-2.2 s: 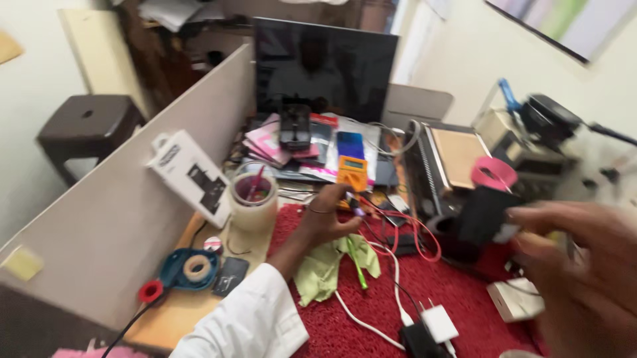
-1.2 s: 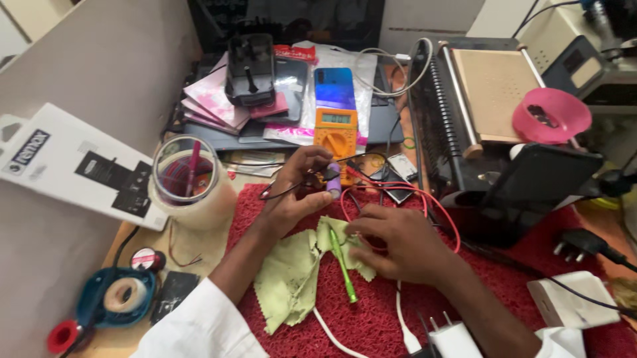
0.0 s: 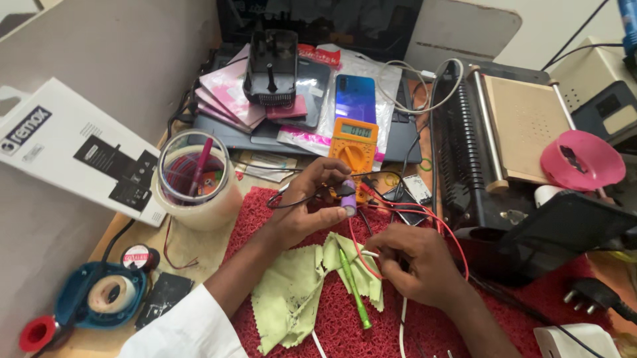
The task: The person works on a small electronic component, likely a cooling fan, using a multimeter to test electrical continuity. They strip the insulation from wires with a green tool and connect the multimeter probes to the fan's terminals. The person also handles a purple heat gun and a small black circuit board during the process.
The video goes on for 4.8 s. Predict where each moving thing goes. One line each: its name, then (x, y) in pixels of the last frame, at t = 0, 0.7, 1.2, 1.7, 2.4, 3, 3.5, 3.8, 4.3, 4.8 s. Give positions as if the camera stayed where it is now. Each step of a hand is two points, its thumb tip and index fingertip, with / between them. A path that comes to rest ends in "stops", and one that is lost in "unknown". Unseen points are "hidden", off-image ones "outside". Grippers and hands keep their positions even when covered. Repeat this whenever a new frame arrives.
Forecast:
purple cylindrical battery: (348, 198) (344, 200) (348, 206) (361, 212) (367, 215) (369, 220) (364, 228) (360, 232) stops
red multimeter test lead: (383, 249) (390, 265) (416, 252) (400, 237) (418, 264) (412, 267) (408, 272) (404, 276) stops
black multimeter test lead: (283, 204) (277, 206) (280, 209) (289, 217) (293, 220) (293, 226) (302, 233) stops
left hand: (345, 214)/(346, 172) (337, 217)/(342, 174) (346, 224)/(352, 178) (363, 230)/(371, 201) (368, 235)/(375, 202) (368, 237)/(375, 207) (363, 246)/(371, 216) (356, 250)/(365, 219) stops
right hand: (389, 260)/(370, 248) (415, 283)/(388, 266) (449, 229)/(447, 227) (423, 233)/(427, 225) (422, 241)/(425, 239) (405, 243)/(413, 235) (384, 255)/(386, 246) (372, 264)/(371, 249) stops

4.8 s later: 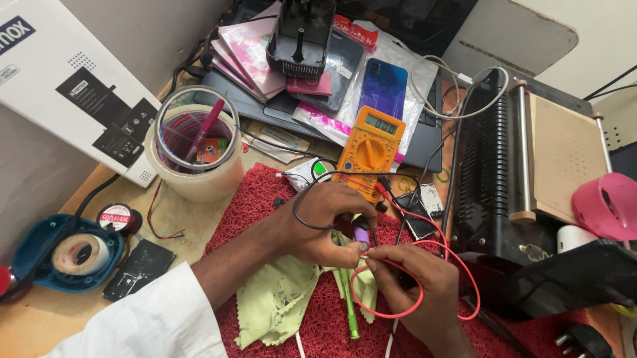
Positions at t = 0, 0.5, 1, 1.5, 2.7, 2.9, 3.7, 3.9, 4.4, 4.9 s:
purple cylindrical battery: (361, 235) (360, 234) (362, 234) (362, 232) (361, 223) (357, 229) (360, 250) (360, 251) (363, 253) (350, 276)
small black cooling fan: hidden hidden hidden hidden hidden hidden hidden hidden outside (474, 224)
red multimeter test lead: (398, 284) (398, 284) (398, 282) (396, 280) (419, 337) stops
black multimeter test lead: (306, 226) (304, 225) (303, 224) (304, 224) (314, 186) (309, 188) (311, 202) (311, 204) (309, 204) (310, 183)
left hand: (355, 252)/(369, 223) (352, 253)/(367, 224) (355, 254)/(369, 223) (357, 252)/(369, 223) (361, 216)/(371, 201) (356, 221)/(368, 204) (355, 241)/(372, 215) (358, 245)/(373, 216) (363, 252)/(378, 215) (368, 211)/(378, 203)

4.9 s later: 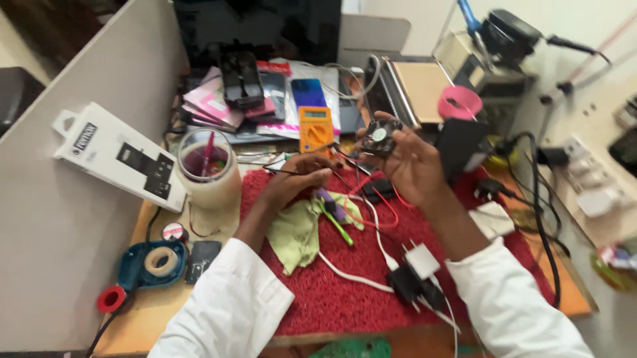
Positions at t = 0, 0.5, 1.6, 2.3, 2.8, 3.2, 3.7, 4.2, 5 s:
small black cooling fan: (379, 137) (345, 159) (336, 179) (336, 179) (339, 175) (337, 171) (333, 166) (326, 154) (330, 157)
black multimeter test lead: (284, 173) (268, 170) (261, 170) (261, 169) (261, 170) (271, 173) (272, 184) stops
left hand: (329, 173)/(334, 168) (316, 161)/(320, 152) (301, 155)/(303, 149) (301, 163)/(305, 156) (306, 165)/(306, 159) (326, 182)/(324, 160) (330, 186)/(322, 147) (325, 174)/(313, 135) (327, 178)/(317, 141)
right hand: (404, 142)/(379, 121) (346, 157)/(334, 133) (336, 182)/(321, 163) (341, 185)/(320, 165) (351, 180)/(328, 152) (343, 176)/(330, 146) (340, 169)/(330, 145) (335, 171)/(335, 140) (334, 173)/(337, 149)

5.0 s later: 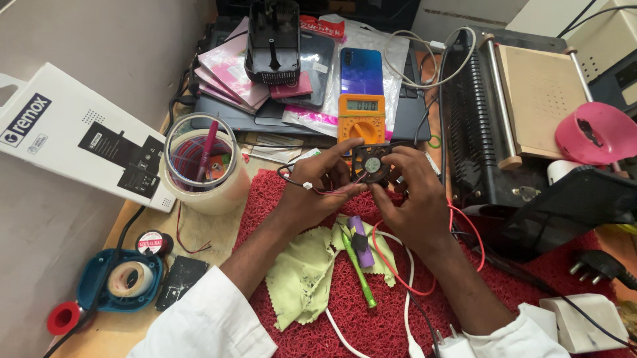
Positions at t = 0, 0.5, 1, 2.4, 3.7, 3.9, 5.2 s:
small black cooling fan: (372, 164) (369, 164) (369, 164) (376, 175) (374, 176) (374, 177) (366, 188)
left hand: (363, 190)/(360, 140) (365, 191)/(358, 144) (366, 192)/(357, 145) (366, 197)/(354, 176) (366, 199)/(356, 173) (365, 195)/(364, 172) (350, 178)/(362, 173)
right hand: (373, 185)/(384, 157) (373, 188)/(381, 154) (374, 189)/(380, 155) (394, 189)/(387, 155) (395, 189)/(388, 158) (394, 186)/(386, 156) (391, 179)/(380, 182)

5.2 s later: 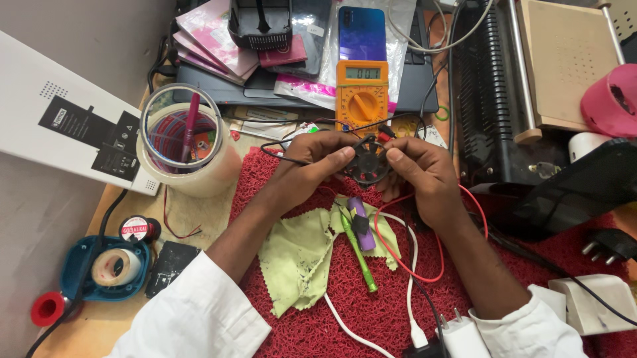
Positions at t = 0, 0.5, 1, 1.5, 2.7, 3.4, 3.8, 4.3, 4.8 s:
small black cooling fan: (366, 163) (365, 162) (366, 165) (367, 168) (375, 166) (363, 143) stops
left hand: (350, 153)/(363, 146) (348, 151)/(364, 145) (349, 155)/(365, 147) (350, 161)/(365, 149) (356, 175)/(368, 143) (355, 176)/(362, 122) stops
right hand: (394, 152)/(381, 156) (392, 154)/(378, 157) (391, 153)/(375, 162) (392, 154)/(376, 168) (397, 143)/(381, 152) (401, 160)/(388, 132) (404, 162)/(384, 149) (404, 161)/(382, 156) (405, 162)/(389, 166)

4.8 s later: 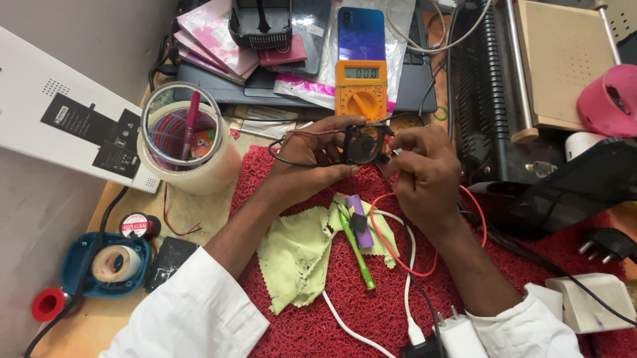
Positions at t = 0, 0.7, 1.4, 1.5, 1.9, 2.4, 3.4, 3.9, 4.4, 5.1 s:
small black cooling fan: (363, 144) (362, 144) (362, 144) (363, 145) (362, 146) (361, 146) (364, 147) (364, 138) (367, 143) (354, 158)
black multimeter test lead: (286, 161) (285, 161) (286, 160) (286, 161) (286, 160) (286, 161) (294, 151) (297, 146) (299, 149) (301, 156)
left hand: (353, 173)/(363, 121) (356, 174)/(361, 120) (355, 175)/(362, 123) (354, 175)/(363, 123) (355, 174)/(363, 122) (355, 174)/(363, 123) (354, 175)/(364, 123) (358, 163)/(364, 115) (364, 167)/(367, 121) (371, 178)/(371, 138)
right hand: (403, 161)/(387, 165) (401, 159)/(384, 159) (401, 158)/(388, 158) (401, 162)/(389, 162) (397, 169)/(389, 177) (400, 162)/(393, 165) (388, 154)/(386, 136) (386, 139)/(382, 120) (375, 137)/(382, 110) (369, 154)/(368, 132)

